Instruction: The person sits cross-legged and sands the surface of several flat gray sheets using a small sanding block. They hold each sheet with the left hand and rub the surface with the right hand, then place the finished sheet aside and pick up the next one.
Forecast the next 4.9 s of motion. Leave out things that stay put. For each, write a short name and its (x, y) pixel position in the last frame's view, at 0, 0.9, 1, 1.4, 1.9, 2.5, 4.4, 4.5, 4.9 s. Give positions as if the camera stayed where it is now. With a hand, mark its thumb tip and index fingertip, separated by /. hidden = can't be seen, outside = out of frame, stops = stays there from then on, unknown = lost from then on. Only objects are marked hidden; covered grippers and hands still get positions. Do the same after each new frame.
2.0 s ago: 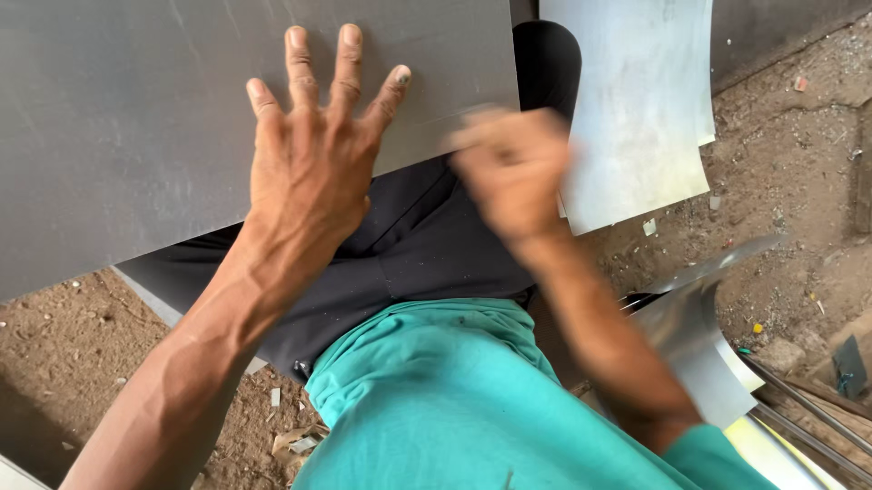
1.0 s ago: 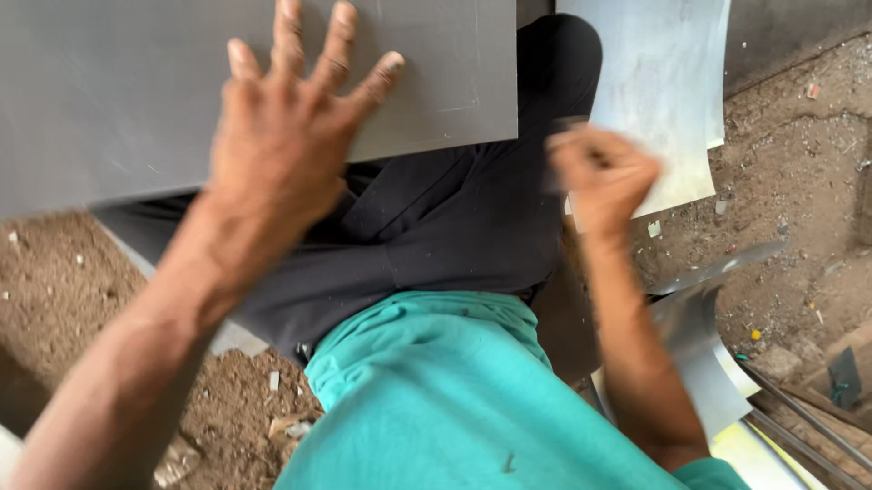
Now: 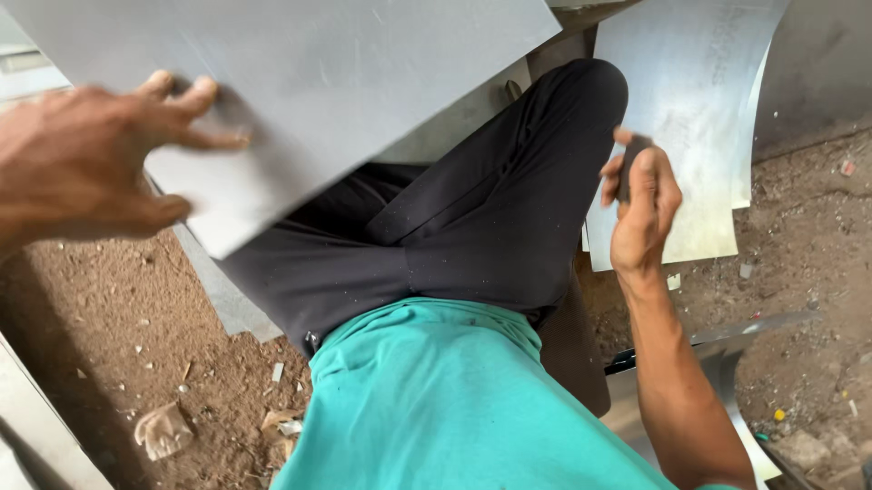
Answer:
small dark sanding block: (632, 166) (414, 164) (415, 275) (496, 128) (559, 157) (477, 159) hidden hidden (545, 131)
shiny dark gray metal sheet: (279, 75) (211, 100) (229, 98) (265, 95) (267, 99) (253, 105) (209, 108) (218, 118) (281, 99)
left hand: (223, 178)/(312, 114) (300, 164)/(342, 108) (313, 160)/(356, 96) (358, 144)/(409, 76) (349, 154)/(400, 81) (335, 146)/(391, 71) (317, 170)/(381, 102) (325, 170)/(387, 92) (408, 164)/(461, 55)
right hand: (644, 154)/(612, 140) (412, 173)/(413, 160) (423, 242)/(418, 238) (487, 133)/(491, 122) (559, 152)/(552, 130) (462, 156)/(470, 156) unknown

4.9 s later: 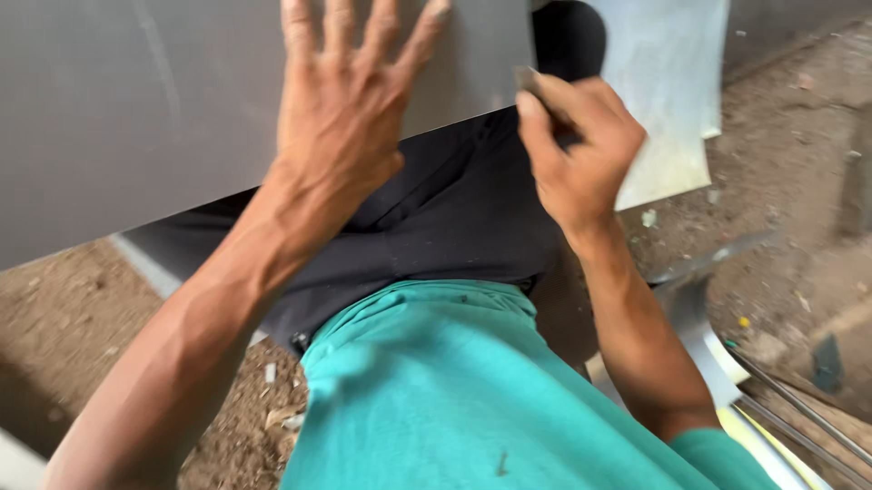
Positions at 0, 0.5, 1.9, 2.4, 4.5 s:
small dark sanding block: (534, 90) (514, 79) (590, 73) (488, 59) hidden
shiny dark gray metal sheet: (232, 82) (211, 80) (176, 72) (158, 117) outside
left hand: (386, 139)/(434, 9) (380, 109)/(433, 1) (257, 203)/(224, 41) (241, 216)/(302, 135) (407, 56)/outside
right hand: (528, 112)/(531, 98) (483, 85)/(487, 63) (587, 76)/(581, 58) (500, 68)/(481, 31) (548, 49)/(525, 33)

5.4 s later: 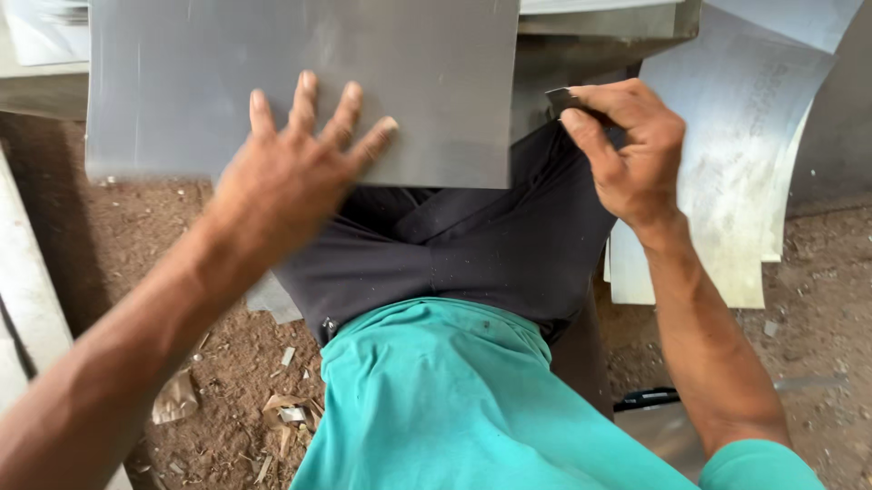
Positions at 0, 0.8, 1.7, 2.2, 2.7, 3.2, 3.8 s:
small dark sanding block: (567, 103) (489, 41) (509, 135) (569, 155) (548, 125) (504, 101) (519, 203)
shiny dark gray metal sheet: (302, 75) (292, 73) (352, 85) (354, 98) (298, 74) (296, 50) outside
left hand: (330, 172)/(399, 119) (342, 138)/(397, 84) (416, 137)/(485, 78) (419, 153)/(482, 81) (342, 145)/(420, 91) (345, 132)/(410, 91) (164, 90)/(104, 12)
right hand: (566, 107)/(571, 99) (516, 77)/(502, 74) (519, 126)/(526, 130) (549, 162)/(557, 151) (560, 152)/(562, 146) (518, 101)/(499, 93) (519, 172)/(505, 191)

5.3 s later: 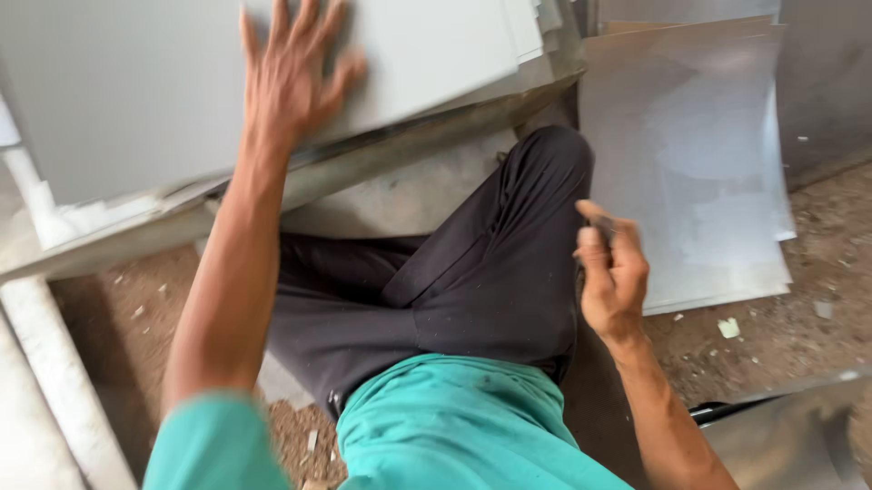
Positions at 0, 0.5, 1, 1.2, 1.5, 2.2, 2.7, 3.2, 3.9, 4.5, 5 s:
small dark sanding block: (601, 234) (514, 112) (487, 295) (529, 197) (449, 216) (428, 242) (461, 116) (486, 136) (521, 164) (448, 219) (394, 260)
matte light gray sheet: (252, 68) (273, 166) (296, 184) (310, 182) (312, 187) (311, 192) (265, 184) (274, 186) (272, 212) (233, 227) (214, 232)
left hand: (375, 78)/(345, 3) (365, 211)/(425, 162) (389, 229)/(432, 166) (395, 220)/(442, 157) (394, 223)/(438, 161) (395, 231)/(432, 165) (364, 208)/(399, 161) (366, 212)/(400, 164) (331, 286)/(334, 190) (292, 246)/(317, 196) (296, 248)/(317, 193)
right hand: (594, 240)/(590, 217) (524, 128)/(519, 121) (504, 276)/(497, 277) (529, 200)/(533, 186) (463, 212)/(471, 202) (445, 219)/(451, 204) (484, 121)/(462, 112) (464, 139)/(448, 135) (523, 160)/(516, 134) unknown

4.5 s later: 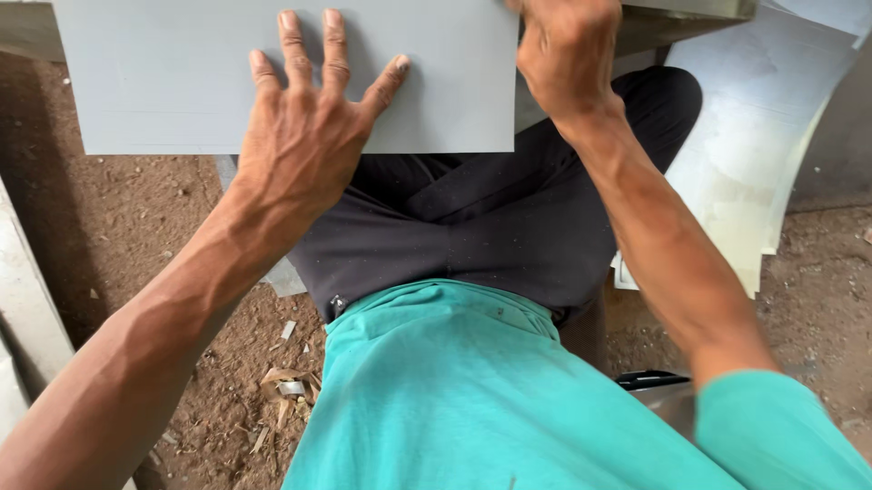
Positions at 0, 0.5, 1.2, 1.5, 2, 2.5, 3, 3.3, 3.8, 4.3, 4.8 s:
small dark sanding block: (559, 146) (480, 172) (489, 114) (553, 107) (597, 126) (601, 139) (508, 67) (584, 99) (677, 138) (580, 183) (484, 227)
matte light gray sheet: (293, 68) (267, 67) (329, 56) (323, 63) (329, 59) (322, 51) (266, 70) (266, 54) outside (277, 59) (283, 45)
left hand: (351, 118)/(404, 66) (354, 121)/(403, 62) (407, 118)/(480, 57) (407, 117)/(480, 60) (404, 117)/(481, 64) (388, 103)/(478, 57) (380, 138)/(425, 85) (371, 133)/(421, 84) (280, 153)/(318, 14) (371, 138)/(446, 78) (398, 133)/(474, 57)

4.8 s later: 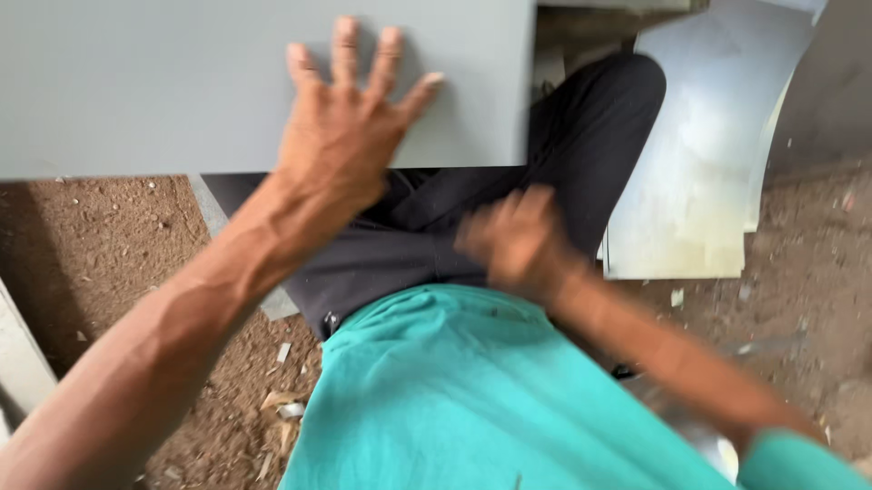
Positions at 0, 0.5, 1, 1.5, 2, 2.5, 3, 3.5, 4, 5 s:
small dark sanding block: (466, 234) (576, 111) (625, 144) (460, 171) (543, 35) (584, 119) (614, 178) (552, 74) (454, 263) (451, 139)
matte light gray sheet: (252, 75) (309, 90) (310, 85) (315, 94) (274, 75) (273, 83) (336, 100) (283, 95) (291, 97) (305, 89)
left hand: (374, 149)/(440, 71) (418, 136)/(481, 57) (412, 142)/(477, 63) (415, 138)/(476, 63) (379, 125)/(445, 71) (392, 126)/(445, 70) (229, 184)/(343, 171) (355, 140)/(399, 71) (364, 157)/(414, 88) (386, 140)/(447, 68)
right hand: (487, 193)/(473, 197) (564, 112)/(569, 98) (623, 128)/(615, 113) (497, 161)/(505, 150) (548, 44)/(539, 28) (532, 128)/(514, 119) (627, 172)/(610, 161) (544, 81)/(548, 64) (479, 236)/(463, 239) (474, 132)/(481, 125)

